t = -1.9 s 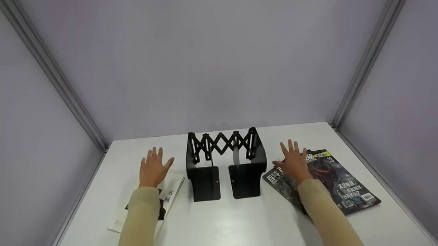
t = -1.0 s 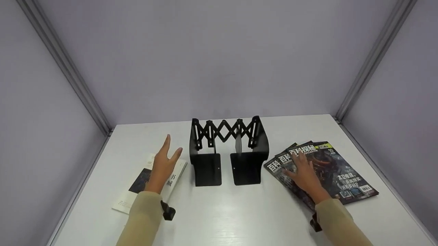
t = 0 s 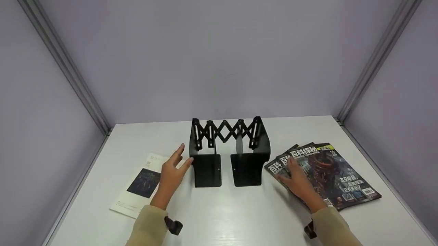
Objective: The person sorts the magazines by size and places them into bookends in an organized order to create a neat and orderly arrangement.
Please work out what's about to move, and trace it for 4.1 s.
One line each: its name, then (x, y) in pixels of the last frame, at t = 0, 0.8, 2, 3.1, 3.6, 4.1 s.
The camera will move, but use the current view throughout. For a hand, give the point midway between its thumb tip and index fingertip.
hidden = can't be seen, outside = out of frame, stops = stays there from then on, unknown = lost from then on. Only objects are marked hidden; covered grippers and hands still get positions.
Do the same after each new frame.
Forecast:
right hand: (282, 164) (289, 169) (307, 175) (311, 178) (313, 181) unknown

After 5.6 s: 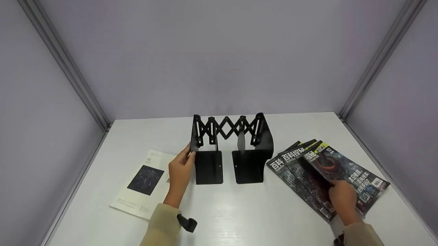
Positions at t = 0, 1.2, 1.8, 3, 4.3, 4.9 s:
dark-covered magazine with green and purple back: (344, 175) (330, 170) (326, 162) (320, 163) (309, 174) (286, 162)
right hand: (331, 184) (341, 187) (340, 184) (341, 186) (340, 199) (309, 183)

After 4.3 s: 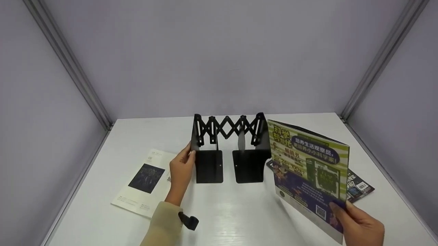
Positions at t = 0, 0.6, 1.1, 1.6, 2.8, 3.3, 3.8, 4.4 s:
dark-covered magazine with green and purple back: (308, 174) (285, 162) (271, 151) (263, 144) (251, 143) (246, 145) stops
right hand: (339, 199) (308, 183) (291, 170) (279, 164) (256, 167) (248, 171) stops

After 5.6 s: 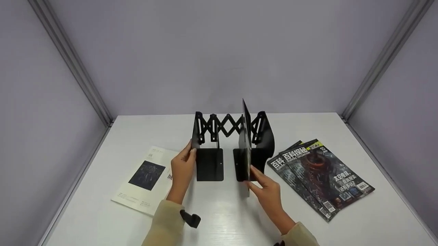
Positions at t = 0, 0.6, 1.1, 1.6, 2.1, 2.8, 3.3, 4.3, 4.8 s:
right hand: (248, 173) (253, 176) (277, 173) (297, 174) (304, 177) (309, 181) (310, 183) (313, 195) (316, 193)

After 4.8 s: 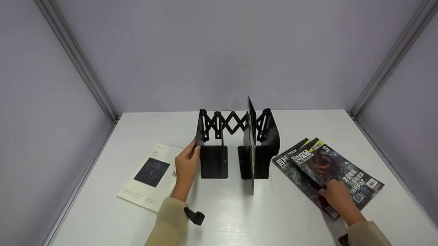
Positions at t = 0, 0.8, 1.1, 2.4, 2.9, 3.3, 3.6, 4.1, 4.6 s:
dark-covered magazine with green and purple back: (336, 174) (321, 178) (322, 177) (330, 167) (333, 166) (330, 165) (326, 165) (324, 166) (314, 168)
right hand: (323, 192) (331, 192) (335, 195) (339, 193) (343, 192) (344, 190) (344, 192) (346, 194) (342, 196)

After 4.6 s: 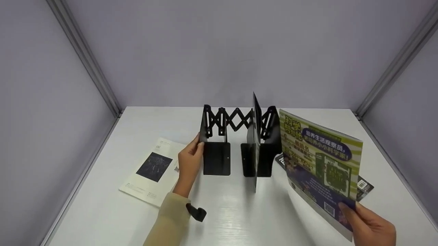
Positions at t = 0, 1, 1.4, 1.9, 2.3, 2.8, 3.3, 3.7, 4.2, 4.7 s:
dark-covered magazine with green and purple back: (319, 168) (293, 149) (287, 141) (277, 137) (271, 138) (268, 139) (263, 141) (259, 141) stops
right hand: (346, 198) (308, 172) (299, 164) (287, 159) (279, 160) (273, 162) (265, 166) (260, 168) (255, 169) (254, 170)

